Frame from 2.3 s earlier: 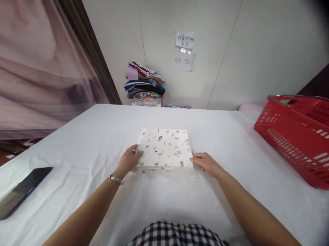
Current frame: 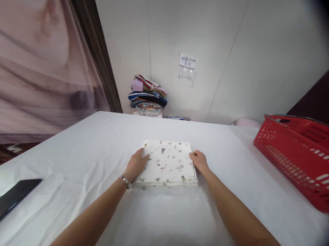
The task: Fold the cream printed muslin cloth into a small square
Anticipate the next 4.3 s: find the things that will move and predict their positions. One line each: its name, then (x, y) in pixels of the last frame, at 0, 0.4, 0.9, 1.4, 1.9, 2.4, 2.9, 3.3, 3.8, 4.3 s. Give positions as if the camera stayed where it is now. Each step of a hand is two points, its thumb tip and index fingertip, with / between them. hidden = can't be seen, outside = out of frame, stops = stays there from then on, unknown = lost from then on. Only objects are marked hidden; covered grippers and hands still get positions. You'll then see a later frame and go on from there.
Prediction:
cream printed muslin cloth: (167, 163) (166, 162) (161, 162) stops
left hand: (147, 154)/(143, 149) (146, 145)/(142, 146) (149, 146)/(145, 142) (181, 146)/(179, 145) (183, 142)/(182, 144) (187, 142)/(186, 144) (184, 151)/(180, 152) (183, 154)/(181, 155) (181, 150)/(179, 152) (181, 149)/(179, 153)
right hand: (191, 154)/(192, 157) (188, 152)/(193, 146) (189, 146)/(186, 141) (186, 146)/(182, 143) (186, 145)/(182, 142) (187, 146)/(182, 144) (186, 145)/(183, 144) (188, 147)/(186, 147) (191, 145)/(187, 143) (183, 148)/(183, 149)

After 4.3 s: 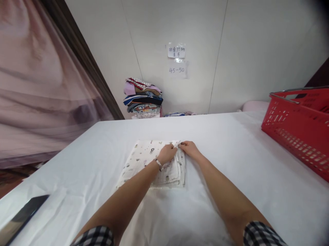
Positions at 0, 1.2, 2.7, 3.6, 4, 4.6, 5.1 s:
left hand: (176, 149)/(175, 153) (148, 141)/(145, 141) (180, 155)/(176, 147) (176, 152)/(175, 156) (181, 156)/(177, 156) (182, 157)/(179, 158) (175, 168)/(173, 157)
right hand: (180, 147)/(179, 148) (180, 146)/(177, 142) (182, 144)/(182, 144) (183, 142)/(183, 145) (181, 148)/(182, 150) (177, 142)/(180, 134) (176, 150)/(177, 143)

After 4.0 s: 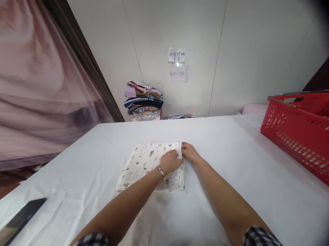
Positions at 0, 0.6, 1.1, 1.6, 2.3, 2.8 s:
left hand: (181, 159)/(177, 158) (181, 160)/(179, 160) (175, 171)/(173, 159) (151, 166)/(148, 156) (148, 165)/(143, 155) (151, 172)/(149, 160)
right hand: (181, 151)/(181, 152) (177, 145)/(180, 137) (176, 152)/(177, 146) (165, 155)/(167, 144) (161, 167)/(165, 156) (182, 161)/(189, 153)

